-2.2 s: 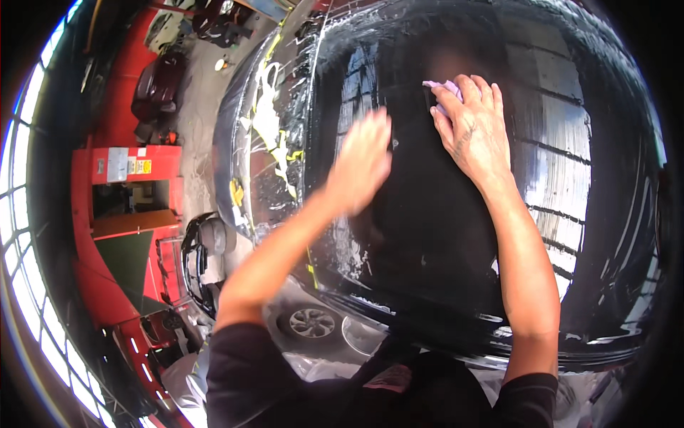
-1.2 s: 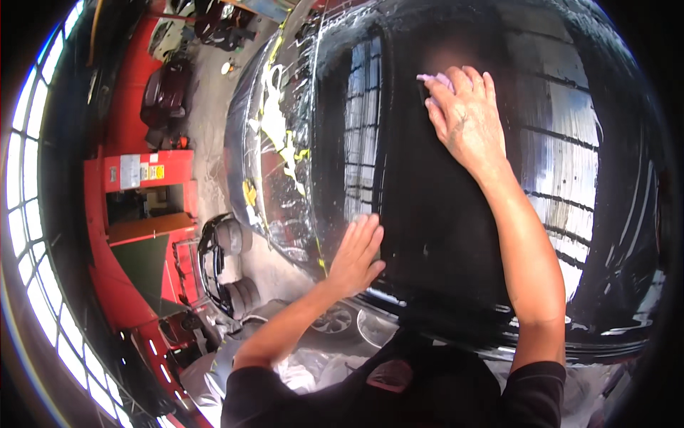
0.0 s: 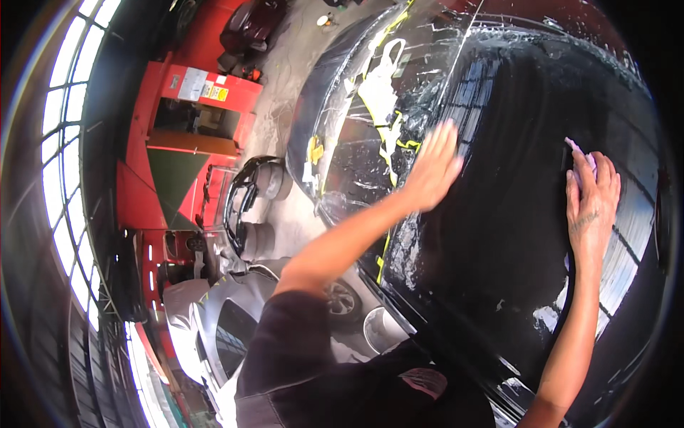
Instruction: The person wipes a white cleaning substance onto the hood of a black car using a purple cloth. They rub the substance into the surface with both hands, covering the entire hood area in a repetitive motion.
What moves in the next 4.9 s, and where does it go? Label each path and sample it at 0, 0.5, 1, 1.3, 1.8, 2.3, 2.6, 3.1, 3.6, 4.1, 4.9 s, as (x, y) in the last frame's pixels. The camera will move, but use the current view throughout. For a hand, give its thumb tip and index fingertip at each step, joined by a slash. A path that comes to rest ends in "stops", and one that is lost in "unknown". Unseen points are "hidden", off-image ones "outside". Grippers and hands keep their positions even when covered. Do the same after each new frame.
small purple cloth: (587, 160) (587, 163) (585, 161) (589, 164) (587, 162) (579, 153) (590, 157) (587, 153) (586, 150) (593, 147) (593, 149)
gray sanding pad: hidden hidden hidden hidden hidden hidden hidden (472, 241) (501, 237) (548, 135) hidden
left hand: (462, 154)/(453, 121) (457, 137)/(446, 106) (457, 111)/(449, 87) (468, 99)/(461, 78) (479, 122)/(472, 93) (496, 107)/(489, 80) (499, 190)/(502, 148) (484, 285)/(503, 249) (502, 292)/(522, 256) (563, 195)/(567, 158) (473, 237)/(477, 202)
right hand: (580, 174)/(583, 154) (577, 178)/(581, 155) (575, 177)/(579, 156) (577, 179)/(582, 157) (575, 180)/(579, 156) (571, 171)/(575, 148) (578, 164)/(581, 143) (582, 162)/(585, 142) (587, 155)/(588, 136) (594, 151)/(594, 133) (585, 154)/(588, 137)

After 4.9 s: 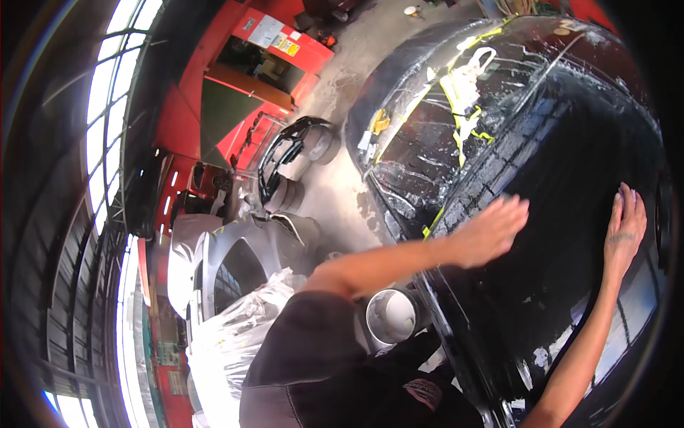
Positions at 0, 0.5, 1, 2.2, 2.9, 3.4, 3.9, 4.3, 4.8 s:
small purple cloth: (626, 194) (625, 190) (621, 186) (621, 186) (624, 197) (623, 194) (617, 184) stops
left hand: (511, 236)/(521, 206) (469, 237)/(470, 206) (465, 217)/(458, 191) (530, 124)/(525, 103) (516, 171)/(519, 144) (539, 176)/(549, 149) (580, 126)/(578, 102) (571, 168)/(581, 140) (547, 230)/(567, 199)
right hand: (619, 195)/(624, 183) (617, 193)/(623, 180) (615, 185)/(620, 173) (611, 191)/(617, 177) (613, 204)/(618, 191) (610, 200)/(617, 185) (607, 191)/(614, 179) (604, 191)/(611, 181) (609, 189)/(617, 180)

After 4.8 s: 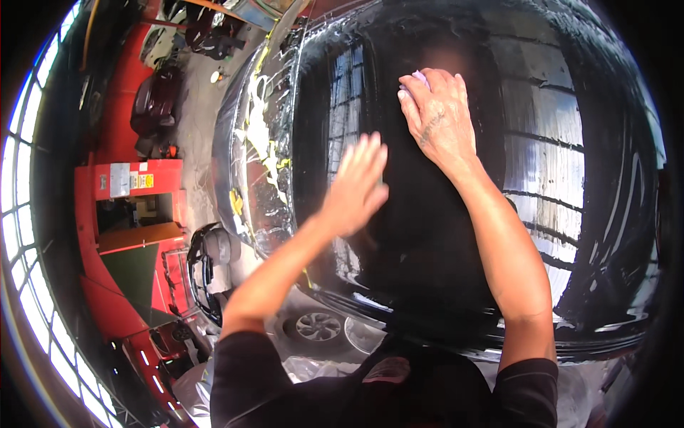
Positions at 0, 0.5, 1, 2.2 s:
left hand: (386, 181)/(383, 140) (388, 286)/(397, 249) (385, 207)/(384, 166) (337, 185)/(329, 156)
right hand: (407, 94)/(410, 78) (413, 83)/(417, 70) (415, 82)/(417, 69) (420, 91)/(422, 77)

